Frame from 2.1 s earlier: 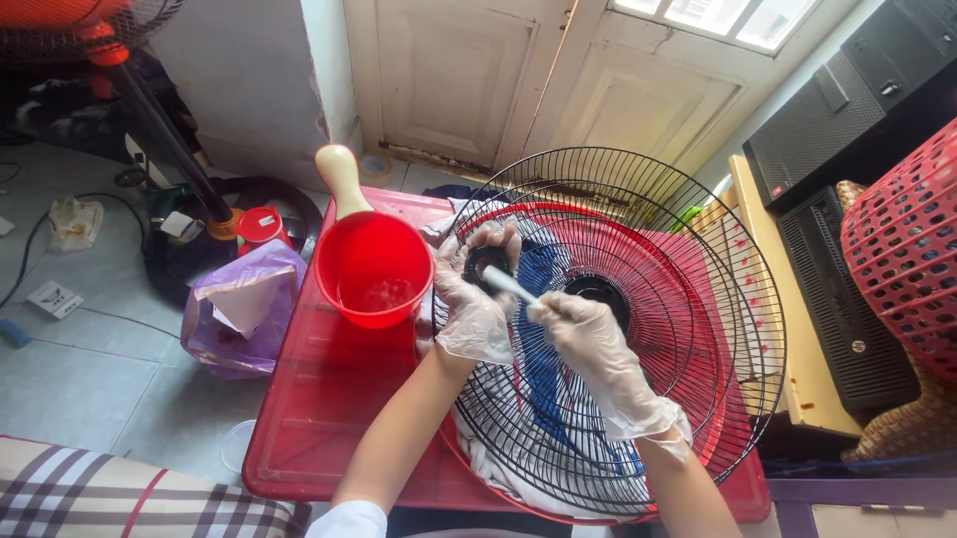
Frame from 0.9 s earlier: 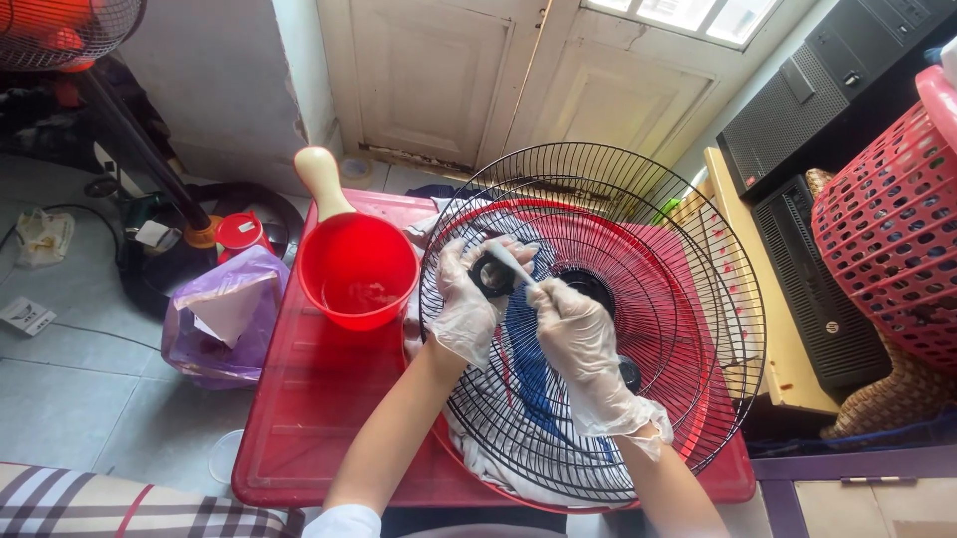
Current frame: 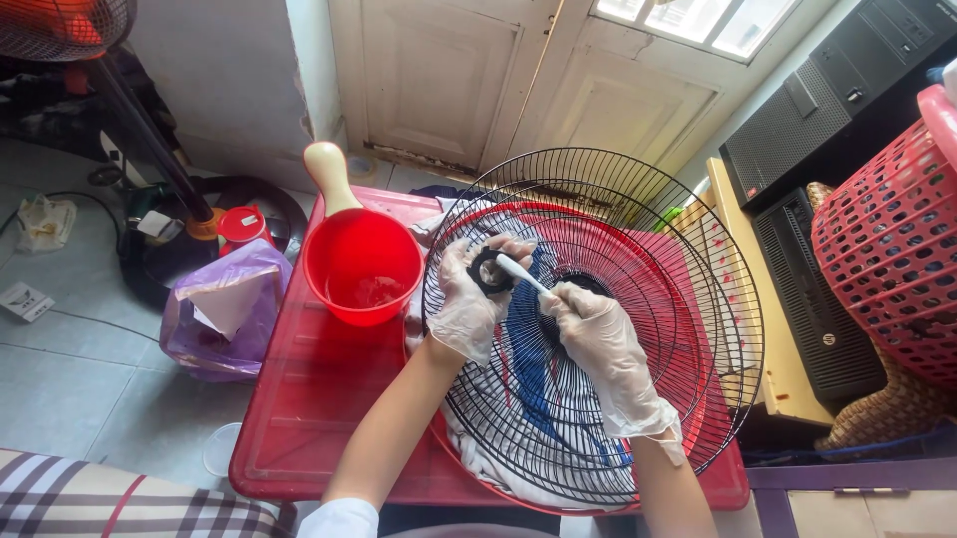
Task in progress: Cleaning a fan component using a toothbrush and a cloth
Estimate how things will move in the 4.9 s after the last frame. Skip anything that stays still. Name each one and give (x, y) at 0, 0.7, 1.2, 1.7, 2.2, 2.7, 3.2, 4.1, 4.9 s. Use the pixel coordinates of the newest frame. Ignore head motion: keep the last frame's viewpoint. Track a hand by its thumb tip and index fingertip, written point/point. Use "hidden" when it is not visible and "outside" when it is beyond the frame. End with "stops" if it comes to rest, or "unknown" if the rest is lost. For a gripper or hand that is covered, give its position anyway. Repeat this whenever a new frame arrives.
black plastic fan ring nut: (492, 271) (502, 278) (504, 283) (500, 270) (513, 275) (503, 273) stops
white toothbrush: (531, 281) (530, 276) (519, 300) (522, 292) (555, 280) (541, 299) (523, 292) stops
left hand: (461, 237)/(499, 235) (474, 234)/(516, 241) (485, 234)/(524, 247) (459, 218)/(512, 217) (481, 222)/(529, 222) (467, 222)/(513, 227) (476, 221)/(526, 235) (482, 226)/(525, 241) (467, 222)/(515, 242)
right hand: (539, 310)/(531, 307) (543, 300)/(534, 308) (533, 320)/(529, 318) (545, 316)/(543, 310) (563, 306)/(558, 306) (559, 322)/(556, 319) (533, 317)/(531, 313) (544, 315)/(544, 308) (547, 318)/(544, 317)

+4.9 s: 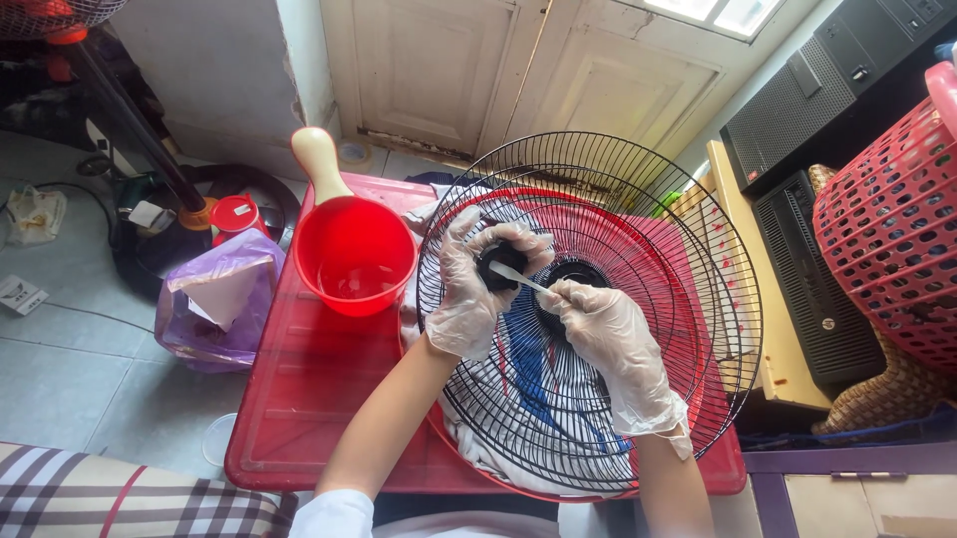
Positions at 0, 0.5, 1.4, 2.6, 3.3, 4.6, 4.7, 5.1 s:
black plastic fan ring nut: (501, 265) (490, 260) (485, 258) (485, 261) (480, 259) (486, 261) (484, 260) (480, 256)
white toothbrush: (528, 282) (542, 280) (546, 280) (529, 287) (521, 283) (509, 276) stops
left hand: (463, 210)/(512, 230) (448, 207)/(494, 223) (446, 212)/(486, 222) (452, 210)/(492, 232) (435, 218)/(476, 231) (444, 223)/(483, 230) (442, 223)/(480, 230) (432, 222)/(469, 227)
right hand: (545, 308)/(542, 306) (563, 307)/(564, 301) (578, 327)/(578, 305) (565, 329)/(563, 305) (559, 320)/(559, 304) (523, 295)/(513, 317) stops

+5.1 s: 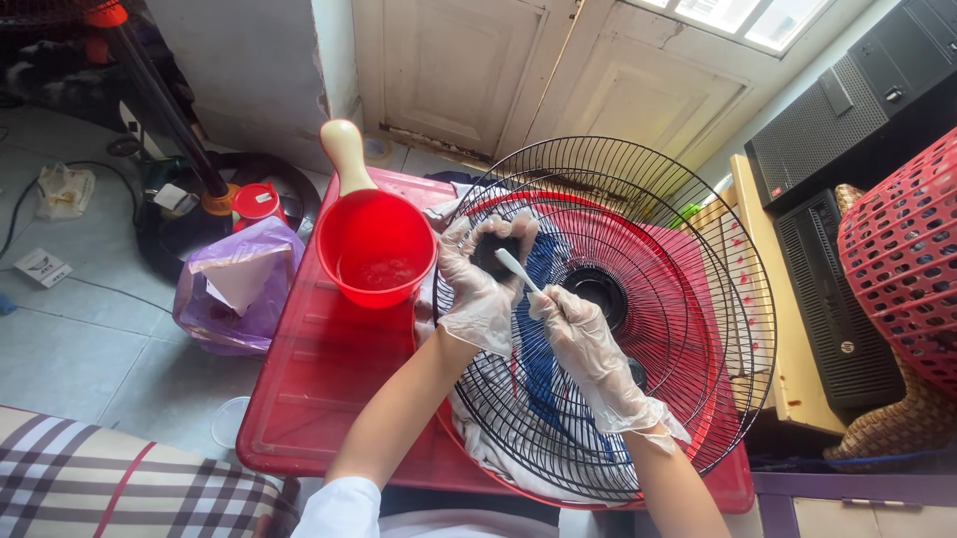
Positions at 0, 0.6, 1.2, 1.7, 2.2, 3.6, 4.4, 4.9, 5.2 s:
black plastic fan ring nut: (496, 256) (497, 260) (516, 268) (519, 273) (520, 277) (500, 263) (510, 270) (521, 274) (521, 274)
white toothbrush: (526, 279) (570, 273) (546, 275) (540, 282) (541, 283) (546, 285) (550, 297) (544, 285) (556, 269)
left hand: (451, 219)/(487, 226) (459, 220)/(493, 234) (490, 214)/(535, 236) (494, 213)/(549, 235) (476, 211)/(545, 245) (477, 220)/(496, 234) (489, 218)/(510, 238) (508, 217)/(541, 235) (508, 219)/(548, 237)
right hand: (537, 301)/(530, 321) (584, 293)/(576, 315) (561, 303)/(557, 313) (545, 308)/(554, 327) (546, 314)/(548, 320) (563, 312)/(561, 311) (559, 311)/(559, 310) (550, 302)/(553, 297) (557, 298)/(557, 293)

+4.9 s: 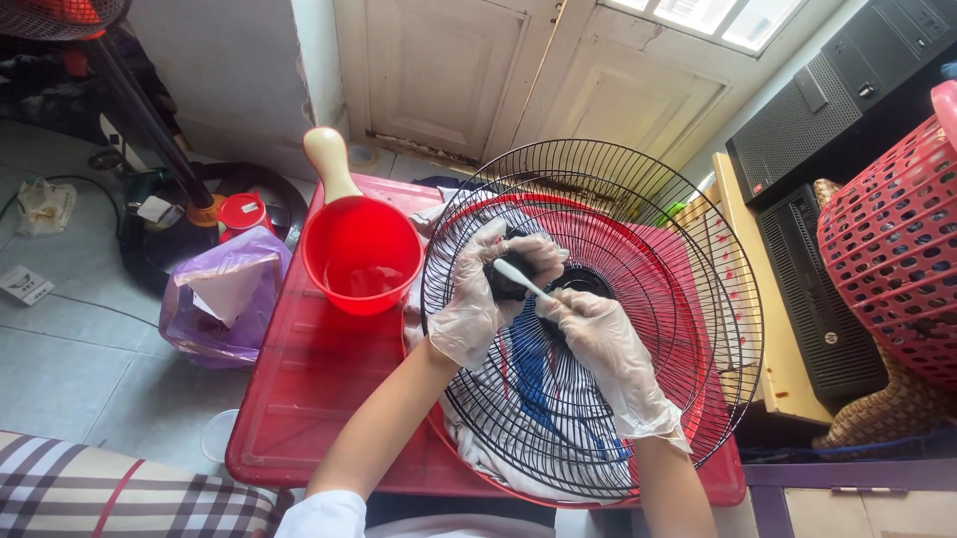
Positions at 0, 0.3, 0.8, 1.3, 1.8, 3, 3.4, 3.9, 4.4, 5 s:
black plastic fan ring nut: (508, 276) (509, 277) (508, 279) (509, 280) (506, 278) (491, 275) (490, 272) (487, 267) (489, 264) (498, 268)
white toothbrush: (531, 287) (543, 270) (539, 276) (541, 279) (532, 280) (514, 301) (522, 293) (520, 302) (519, 297) (525, 281)
left hand: (494, 221)/(526, 237) (494, 223)/(534, 239) (497, 220)/(535, 240) (491, 221)/(536, 243) (490, 221)/(528, 237) (468, 226)/(504, 237) (463, 224)/(502, 235) (456, 222)/(493, 227) (454, 227)/(490, 226) (455, 226)/(495, 204)
right hand: (537, 303)/(541, 299) (544, 300)/(544, 294) (548, 296)/(548, 295) (549, 301)/(548, 301) (540, 303)/(534, 316) (529, 326)/(528, 326) (542, 318)/(537, 316) (540, 322)/(539, 331) (535, 321)/(532, 323) (539, 311)/(530, 309)

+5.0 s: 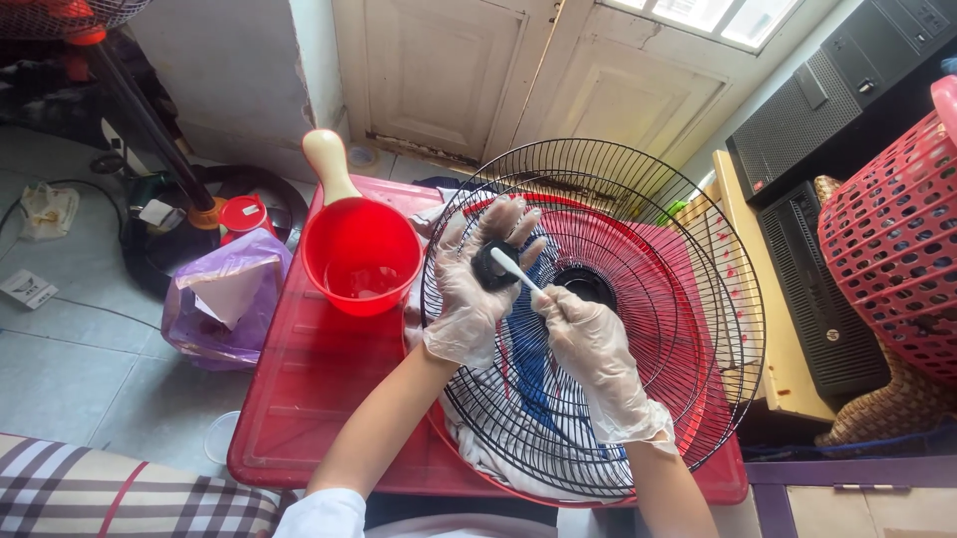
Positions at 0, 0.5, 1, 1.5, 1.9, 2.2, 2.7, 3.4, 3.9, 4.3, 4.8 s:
white toothbrush: (523, 278) (528, 276) (532, 278) (528, 285) (540, 269) (525, 286) (540, 288) (530, 282) (527, 277) (529, 279) (507, 289)
left hand: (453, 222)/(493, 201) (464, 220)/(511, 211) (471, 218)/(518, 219) (477, 213)/(525, 222) (463, 211)/(520, 205) (451, 210)/(510, 194) (451, 218)/(510, 199) (443, 221)/(499, 198) (445, 223)/(500, 197) (454, 219)/(509, 196) (455, 222)/(494, 204)
right hand: (537, 308)/(528, 306) (534, 301)/(529, 302) (538, 303)/(538, 310) (535, 305)/(533, 307) (548, 298)/(545, 293) (544, 304)/(538, 299) (552, 296)/(550, 300) (554, 306)/(545, 331) (542, 300)/(556, 346) (548, 299)/(560, 346) (518, 313)/(520, 347)

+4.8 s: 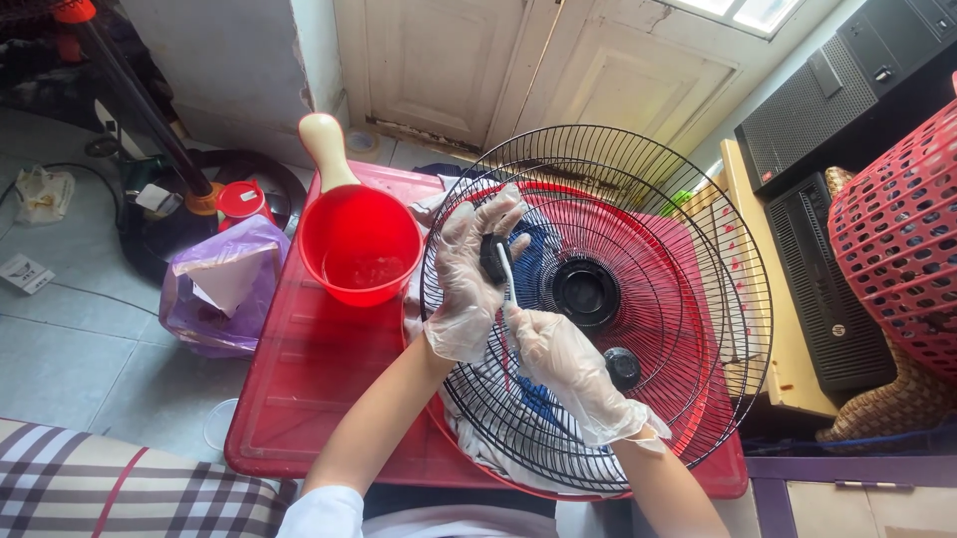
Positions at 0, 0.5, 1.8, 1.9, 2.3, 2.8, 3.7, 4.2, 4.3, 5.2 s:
black plastic fan ring nut: (495, 259) (496, 261) (581, 271) (572, 265) (538, 227) (560, 255) (542, 244) (531, 248) (532, 255) (522, 255)
white toothbrush: (510, 284) (507, 285) (580, 248) (575, 255) (625, 256) (595, 277) (605, 240) (609, 296) (607, 296) (607, 312)
left hand: (457, 215)/(497, 196) (456, 208)/(513, 207) (600, 305)/(597, 241) (597, 296)/(589, 226) (574, 253)/(550, 207) (591, 286)/(576, 224) (573, 257)/(569, 226) (544, 229)/(538, 232) (534, 219)/(545, 232) (507, 221)/(544, 232)
right hand: (521, 308)/(523, 343) (519, 309)/(520, 347) (598, 292)/(600, 316) (598, 292)/(600, 327) (633, 283)/(623, 311) (607, 283)/(613, 317) (610, 265)/(612, 288) (624, 311)/(628, 327) (623, 308)/(626, 326) (623, 323)/(633, 346)

